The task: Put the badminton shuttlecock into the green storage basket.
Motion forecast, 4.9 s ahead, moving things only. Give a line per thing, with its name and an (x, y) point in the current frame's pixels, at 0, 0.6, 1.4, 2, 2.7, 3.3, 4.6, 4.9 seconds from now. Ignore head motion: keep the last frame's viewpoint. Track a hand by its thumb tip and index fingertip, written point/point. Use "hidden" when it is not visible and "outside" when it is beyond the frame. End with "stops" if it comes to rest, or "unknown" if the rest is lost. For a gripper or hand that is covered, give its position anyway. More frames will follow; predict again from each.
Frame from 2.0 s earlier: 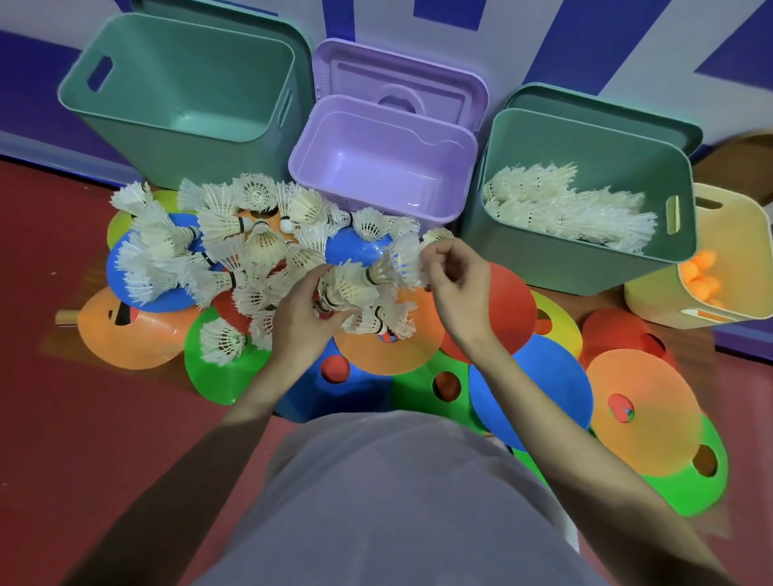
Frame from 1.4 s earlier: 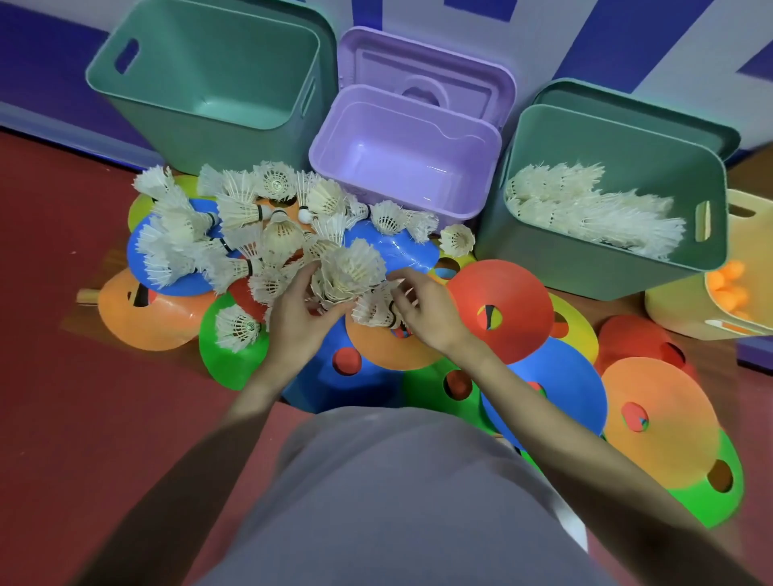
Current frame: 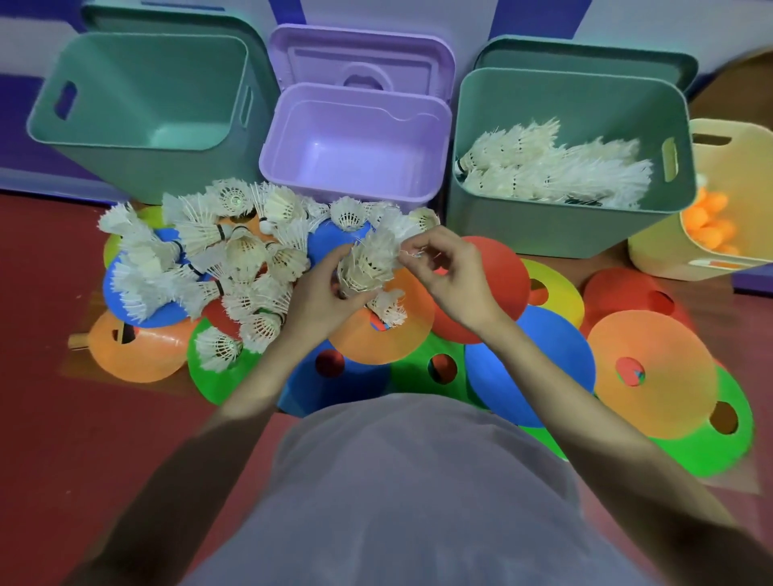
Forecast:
stack of white shuttlecocks: (368, 260) (331, 273) (436, 231) (628, 119) (628, 109) (619, 102) (579, 126) (584, 126)
white shuttlecock: (364, 288) (363, 286) (495, 210) hidden hidden hidden hidden hidden
left hand: (382, 292)/(356, 246) (341, 307)/(314, 277) (420, 269)/(401, 225) (582, 144)/(599, 94) (591, 137)/(602, 104) (578, 126)/(591, 88) (552, 138)/(542, 115) (554, 143)/(544, 117)
right hand: (402, 256)/(400, 250) (377, 303)/(399, 319) (511, 221)/(507, 225) (687, 141)/(681, 136) (678, 112)/(669, 113) (667, 108)/(661, 108) (614, 147)/(621, 123) (618, 141)/(625, 114)

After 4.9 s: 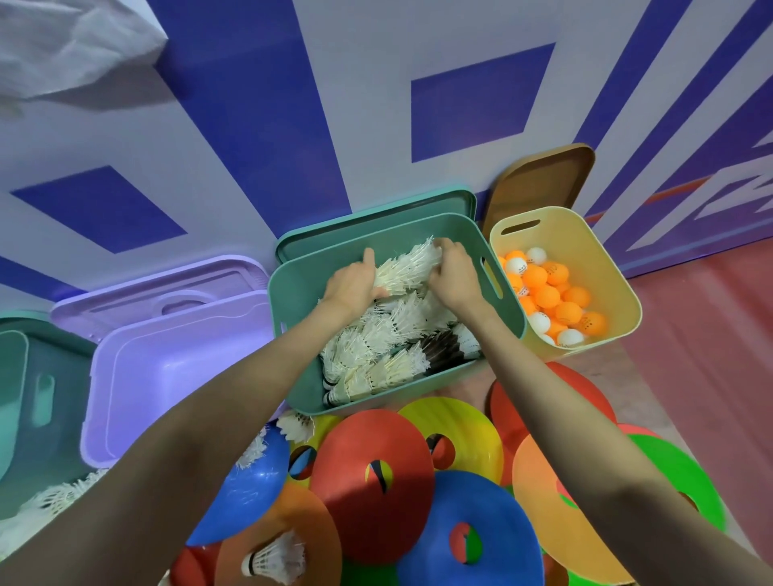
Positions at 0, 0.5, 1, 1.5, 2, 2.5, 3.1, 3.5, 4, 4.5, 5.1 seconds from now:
stack of white shuttlecocks: (406, 268) (392, 276) (402, 277) stops
stack of white shuttlecocks: hidden hidden hidden hidden hidden hidden hidden hidden (143, 560) outside (196, 572)
white shuttlecock: (251, 448) (251, 448) (251, 448) (251, 448) (233, 447) (181, 521) (120, 566) (139, 565) hidden hidden hidden
white shuttlecock: (206, 464) (206, 464) (206, 464) (206, 464) (206, 464) (207, 464) (209, 465) (127, 511) (156, 534) hidden hidden
white shuttlecock: (277, 558) (277, 558) (277, 558) (277, 558) (277, 558) (277, 558) (277, 558) (277, 558) (277, 558) (271, 557) (181, 562)
left hand: (388, 290)/(369, 269) (363, 280)/(356, 258) (222, 425)/(225, 404) (143, 545)/(144, 517) (167, 551)/(168, 522) (188, 559)/(159, 512) outside/(95, 579) outside/(106, 576) outside/(129, 564) outside outside/(174, 570)
right hand: (441, 272)/(437, 243) (428, 282)/(430, 248) (308, 424)/(298, 406) (241, 484)/(258, 465) (234, 470)/(241, 474) (194, 543)/(188, 542) (217, 481)/(223, 478) (142, 530)/(145, 536) (159, 565)/(146, 543) (272, 555)/(289, 517) (205, 571)/(182, 568)

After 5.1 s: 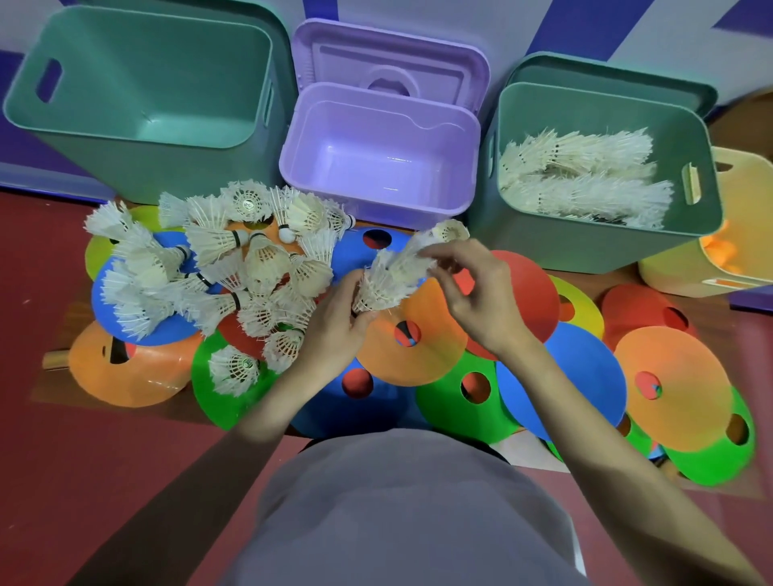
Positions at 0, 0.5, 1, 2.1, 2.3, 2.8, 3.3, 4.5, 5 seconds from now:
stack of white shuttlecocks: (386, 282) (387, 270) (391, 259) (390, 257) (389, 260) (399, 320) (395, 382) (221, 279) (334, 267)
white shuttlecock: (418, 251) (403, 227) (400, 238) hidden hidden hidden hidden hidden hidden
white shuttlecock: (452, 232) (452, 232) hidden (455, 235) (456, 239) (460, 280) (405, 351) hidden hidden
white shuttlecock: (310, 277) (310, 277) (310, 277) (310, 277) (310, 277) (310, 277) (310, 277) (313, 266) (388, 247)
left hand: (375, 311)/(369, 274) (375, 307)/(368, 272) (386, 300)/(376, 265) (387, 299)/(371, 257) (387, 300)/(370, 258) (390, 346)/(382, 308) (397, 411)/(373, 359) (244, 328)/(222, 274) (314, 312)/(310, 259)
right hand: (438, 264)/(427, 251) (459, 246)/(453, 241) (433, 221)/(419, 223) (477, 240)/(478, 256) (481, 246)/(480, 257) (494, 288)/(496, 302) (433, 341)/(449, 360) (327, 251)/(329, 258) (407, 242)/(407, 251)

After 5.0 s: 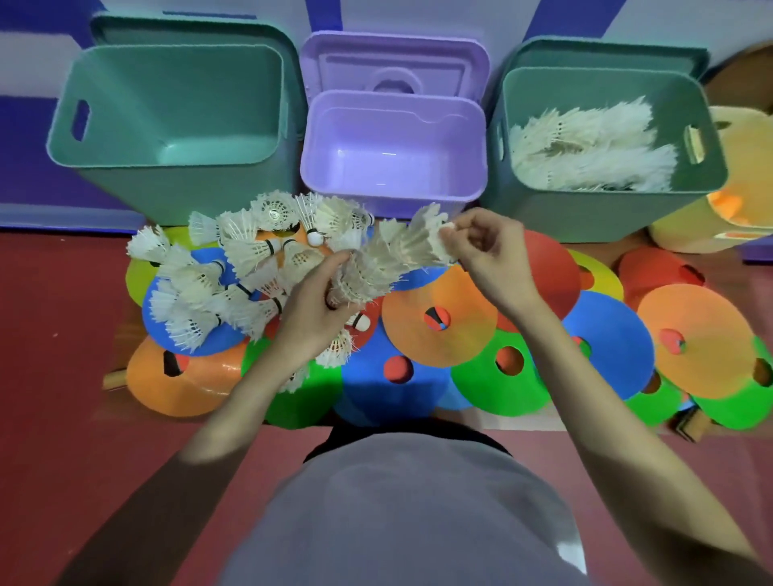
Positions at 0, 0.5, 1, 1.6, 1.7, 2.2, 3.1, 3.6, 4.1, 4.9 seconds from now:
stack of white shuttlecocks: (384, 257) (532, 209) (649, 114) (599, 174) (598, 174) (601, 168) (591, 182) hidden hidden hidden
stack of white shuttlecocks: hidden hidden hidden hidden hidden hidden hidden hidden (287, 288) (284, 303)
white shuttlecock: (302, 261) (302, 261) (302, 261) (302, 261) (302, 261) (302, 261) (302, 261) (305, 252) (294, 283) hidden
white shuttlecock: (335, 348) (335, 348) (335, 348) (335, 348) (335, 348) (335, 348) (335, 348) (335, 348) (335, 348) (323, 276)
left hand: (360, 304)/(351, 255) (472, 263)/(467, 211) (571, 157)/(578, 113) (545, 199)/(552, 171) (549, 196)/(554, 172) (556, 171)/(554, 162) (284, 309)/(286, 286) (272, 298)/(261, 266) (295, 308)/(270, 264) (289, 326)/(267, 287)
right hand: (444, 228)/(446, 236) (581, 186)/(583, 187) (685, 132)/(681, 129) (643, 181)/(630, 168) (640, 185)/(629, 177) (634, 173)/(642, 160) (348, 276)/(343, 252) (319, 233)/(320, 244) (317, 263)/(310, 276) (341, 263)/(342, 279)

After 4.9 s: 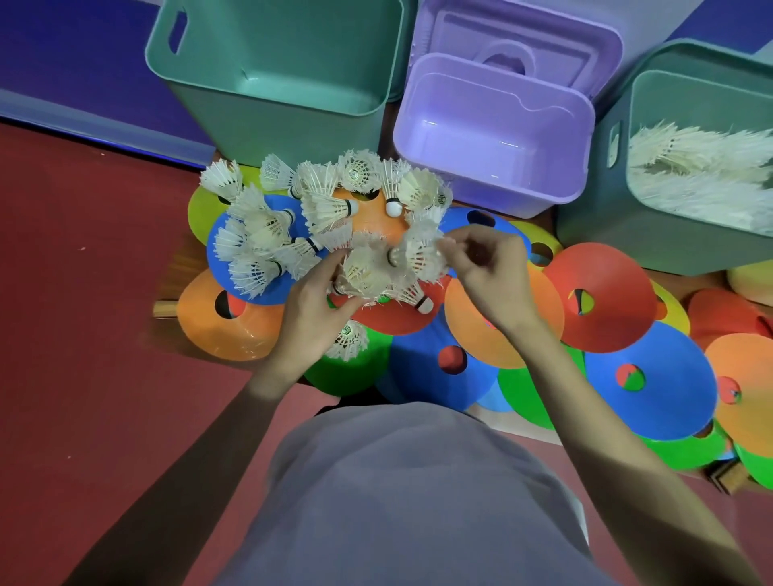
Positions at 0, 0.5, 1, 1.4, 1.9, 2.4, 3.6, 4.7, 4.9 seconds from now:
stack of white shuttlecocks: (365, 271) (355, 266) (290, 288) (277, 295) (290, 286) (328, 274) (339, 255) (319, 247) (318, 253)
white shuttlecock: (418, 251) (358, 262) hidden hidden hidden hidden hidden hidden hidden
white shuttlecock: (347, 340) (347, 340) (347, 340) (344, 338) (351, 257) (338, 254) hidden hidden hidden
white shuttlecock: (412, 294) (412, 294) (412, 294) (412, 294) (412, 294) (412, 294) (418, 278) (329, 221) hidden
left hand: (366, 295)/(350, 250) (366, 293)/(346, 253) (315, 306)/(284, 269) (295, 316)/(267, 278) (305, 308)/(279, 268) (339, 311)/(316, 260) (348, 292)/(324, 245) (340, 291)/(318, 253) (333, 294)/(315, 255)
right hand: (441, 242)/(439, 259) (400, 243)/(397, 253) (347, 324)/(346, 306) (344, 319)/(342, 319) (377, 245)/(378, 249) (359, 238)/(351, 245) (421, 269)/(432, 269) (394, 241)/(387, 232) (383, 279)/(389, 277)

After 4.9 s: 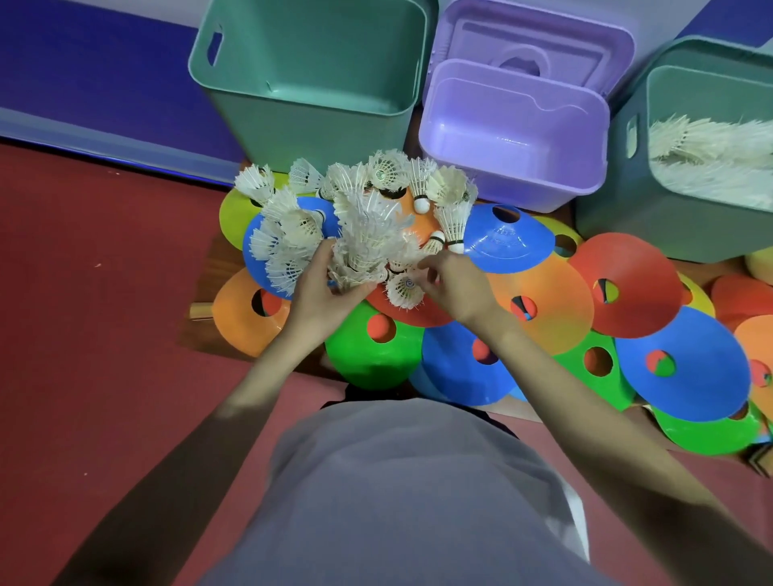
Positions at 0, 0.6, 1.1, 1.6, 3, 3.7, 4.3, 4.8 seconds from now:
stack of white shuttlecocks: (371, 238) (416, 233) (564, 240) (760, 187) (697, 165) (725, 165) stops
white shuttlecock: (405, 289) (491, 241) (624, 226) hidden hidden hidden hidden hidden
left hand: (379, 281)/(358, 246) (408, 274)/(399, 231) (521, 278)/(524, 232) (698, 227)/(686, 178) (665, 163)/(660, 149) (581, 188)/(589, 170) (407, 226)/(412, 208) (410, 235)/(405, 210)
right hand: (418, 271)/(422, 269) (512, 256)/(511, 272) (623, 242)/(625, 254) outside (748, 165)/(732, 156) (668, 200)/(660, 184) (472, 225)/(451, 201) (462, 227)/(461, 229)

